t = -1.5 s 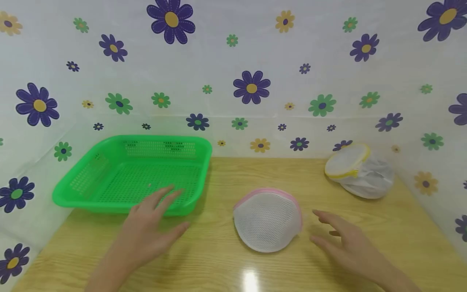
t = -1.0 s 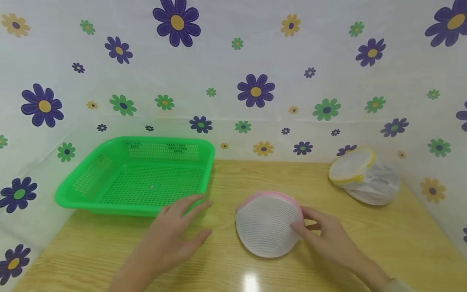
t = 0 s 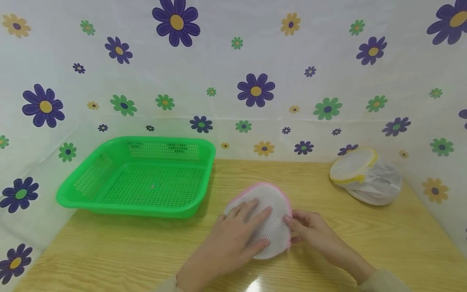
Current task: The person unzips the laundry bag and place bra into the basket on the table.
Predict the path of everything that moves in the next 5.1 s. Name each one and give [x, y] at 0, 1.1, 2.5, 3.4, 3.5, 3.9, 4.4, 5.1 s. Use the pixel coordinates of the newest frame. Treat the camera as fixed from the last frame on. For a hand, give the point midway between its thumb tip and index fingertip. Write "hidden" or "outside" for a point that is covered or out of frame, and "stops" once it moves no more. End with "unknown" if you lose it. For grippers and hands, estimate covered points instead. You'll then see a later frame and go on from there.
left hand: [261, 219] [267, 212] [266, 216] stops
right hand: [272, 213] [278, 237] [279, 235] [281, 233] stops

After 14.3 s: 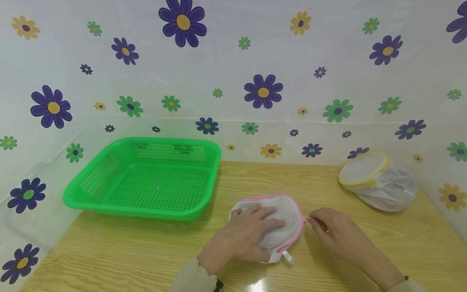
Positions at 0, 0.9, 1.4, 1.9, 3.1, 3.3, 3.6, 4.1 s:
left hand: [271, 232] [270, 233] [269, 235] [263, 228] [273, 221] stops
right hand: [297, 217] [298, 216] [298, 216] [295, 227] [292, 232] stops

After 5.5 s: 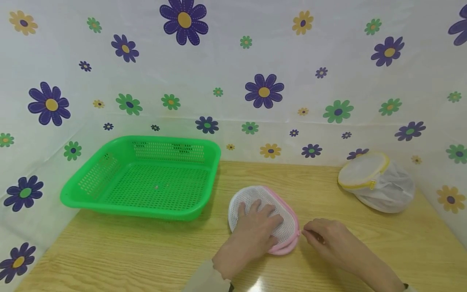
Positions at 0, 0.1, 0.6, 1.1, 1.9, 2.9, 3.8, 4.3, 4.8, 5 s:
right hand: [291, 230] [291, 230] [291, 229] [291, 229] [291, 228] [290, 222] [289, 217] [288, 216] stops

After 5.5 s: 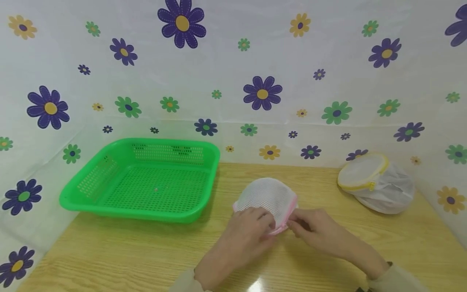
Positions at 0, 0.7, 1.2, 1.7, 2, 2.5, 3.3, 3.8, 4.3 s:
left hand: [264, 227] [253, 229] [249, 229] [250, 229] [259, 226] [258, 224] stops

